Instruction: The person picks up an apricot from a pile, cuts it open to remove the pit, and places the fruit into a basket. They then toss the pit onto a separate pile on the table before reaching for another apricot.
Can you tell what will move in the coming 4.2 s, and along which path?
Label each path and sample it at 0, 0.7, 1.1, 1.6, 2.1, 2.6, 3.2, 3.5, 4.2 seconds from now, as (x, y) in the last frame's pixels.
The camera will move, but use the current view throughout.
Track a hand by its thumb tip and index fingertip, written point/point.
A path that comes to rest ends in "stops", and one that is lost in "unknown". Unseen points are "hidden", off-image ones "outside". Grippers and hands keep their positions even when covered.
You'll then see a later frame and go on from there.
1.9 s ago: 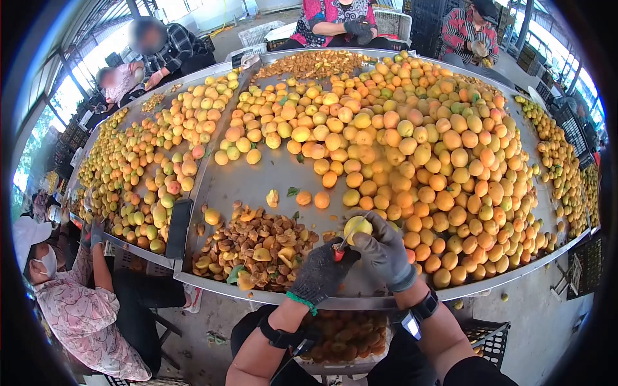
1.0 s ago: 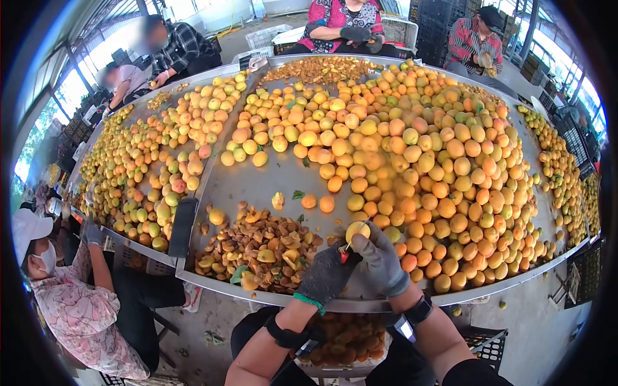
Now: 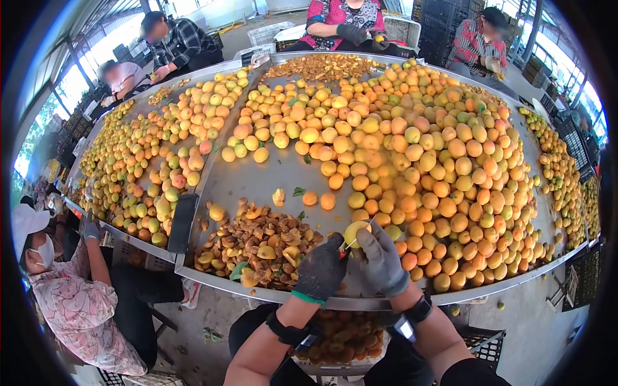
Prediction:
red-handled curved knife: (345, 248) (343, 254) (341, 254) (329, 251) (318, 249) (306, 246) (319, 252) (305, 248) (285, 243)
yellow apricot: (357, 234) (356, 238) (355, 237) (347, 245) (338, 236) (313, 224) (367, 225) (355, 243) (347, 254)
yellow apricot half: hidden hidden hidden hidden (356, 245) (330, 344) hidden hidden hidden
left hand: (347, 253)/(341, 242) (352, 259)/(354, 216) (353, 263)/(354, 217) (351, 257)/(355, 223) (346, 251)/(347, 222) (328, 241)/(327, 213) (345, 254)/(336, 217) (324, 235)/(323, 210) (295, 220)/(294, 197)
right hand: (356, 236)/(354, 234) (351, 242)/(350, 236) (353, 240)/(351, 234) (342, 250)/(340, 238) (354, 254)/(353, 245) (350, 329)/(340, 324) (374, 223)/(367, 215) (358, 235)/(346, 228) (337, 254)/(330, 234)

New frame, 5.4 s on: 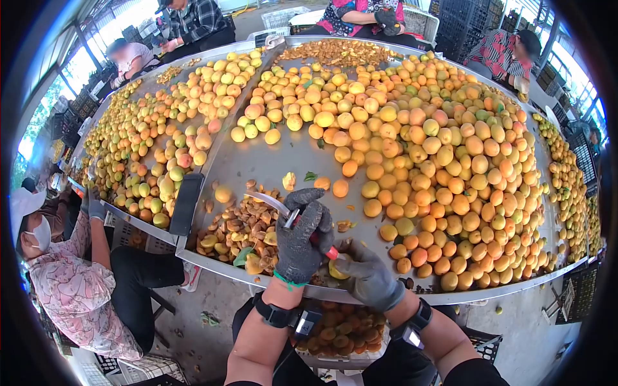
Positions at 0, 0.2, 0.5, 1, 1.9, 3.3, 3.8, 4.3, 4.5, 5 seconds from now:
red-handled curved knife: (297, 223) (283, 224) (271, 224) (274, 225) (297, 221) (295, 223) (264, 219) (283, 223) stops
yellow apricot: (339, 268) (347, 252) (343, 255) (340, 265) (337, 271) (341, 267) (353, 246) (351, 242) (348, 248) (338, 261)
left hand: (318, 205)/(318, 194) (283, 198)/(294, 193) (268, 201)/(283, 200) (277, 206)/(293, 209) (303, 201)/(313, 205) (305, 197)/(316, 202) (257, 193)/(272, 192) (285, 197)/(296, 199) (285, 197)/(295, 198) (289, 202)/(298, 201)
right hand: (339, 265)/(330, 250) (342, 260)/(337, 234) (339, 266)/(334, 239) (344, 256)/(330, 246) (345, 258)/(332, 257) (347, 249)/(335, 252) (359, 232)/(349, 231) (351, 255)/(347, 232) (352, 245)/(340, 233) (347, 248)/(329, 247)

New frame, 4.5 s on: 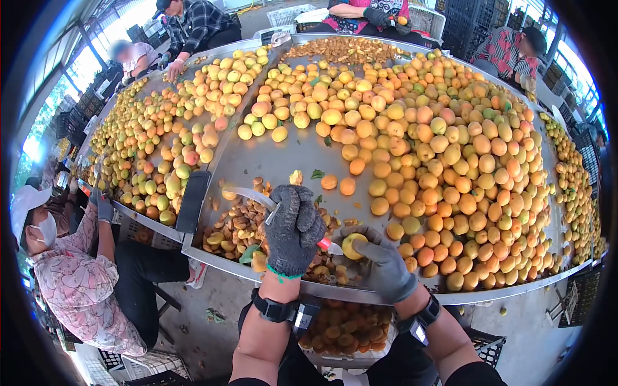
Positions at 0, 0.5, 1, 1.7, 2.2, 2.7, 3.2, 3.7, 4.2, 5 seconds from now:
red-handled curved knife: (290, 218) (288, 219) (294, 227) (306, 231) (324, 220) (325, 217) (325, 224) (321, 221) (312, 217) (283, 215)
yellow apricot: (354, 246) (344, 260) (358, 251) (344, 265) (339, 273) (344, 271) (348, 273) (350, 268) (349, 266) (359, 235)
left hand: (291, 195)/(301, 196) (295, 200)/(304, 199) (312, 223)/(317, 209) (338, 228)/(334, 221) (355, 243)/(359, 222) (357, 220)/(356, 217) (350, 219)/(352, 218) (351, 238)/(351, 217) (330, 201)/(341, 204) (296, 193)/(305, 197)
right hand: (358, 244)/(347, 232) (353, 246)/(335, 245) (369, 240)/(356, 234) (354, 247)/(339, 252) (344, 254)/(336, 263) (349, 247)/(338, 251) (351, 247)/(345, 249) (355, 244)/(345, 240) (359, 241)/(351, 255) (365, 234)/(358, 221)

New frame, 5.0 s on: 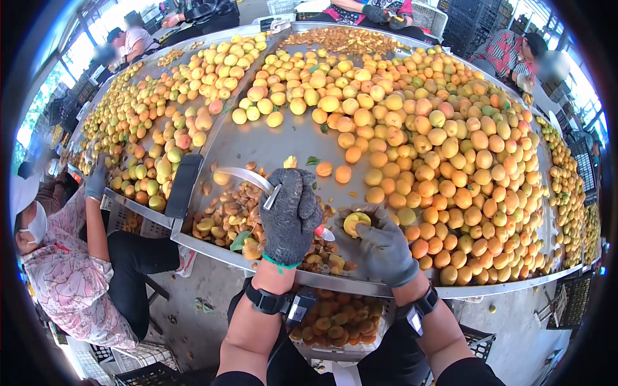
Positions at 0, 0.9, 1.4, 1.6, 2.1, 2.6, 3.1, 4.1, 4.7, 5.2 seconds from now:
red-handled curved knife: (280, 199) (362, 222) (312, 201) (299, 200) (302, 208) (279, 203) (281, 205) (292, 205) (292, 194) (303, 208)
yellow apricot: (356, 224) (391, 207) (379, 222) (358, 238) (350, 239) (343, 243) (346, 246) (338, 251) (332, 247) (341, 258)
left hand: (294, 177)/(303, 181) (372, 235)/(360, 220) (315, 194)/(320, 183) (305, 195)/(310, 182) (315, 184)/(309, 172) (290, 182)/(300, 185) (299, 187)/(300, 193) (320, 193)/(320, 196) (319, 180)/(319, 187) (325, 188)/(328, 194)
right hand: (362, 223)/(355, 209) (385, 213)/(380, 198) (385, 207)/(371, 204) (367, 219)/(347, 221) (338, 245)/(337, 233) (328, 264)/(328, 240) (334, 249)/(338, 231) (327, 256)/(328, 240) (324, 253)/(318, 241) (350, 228)/(348, 233)

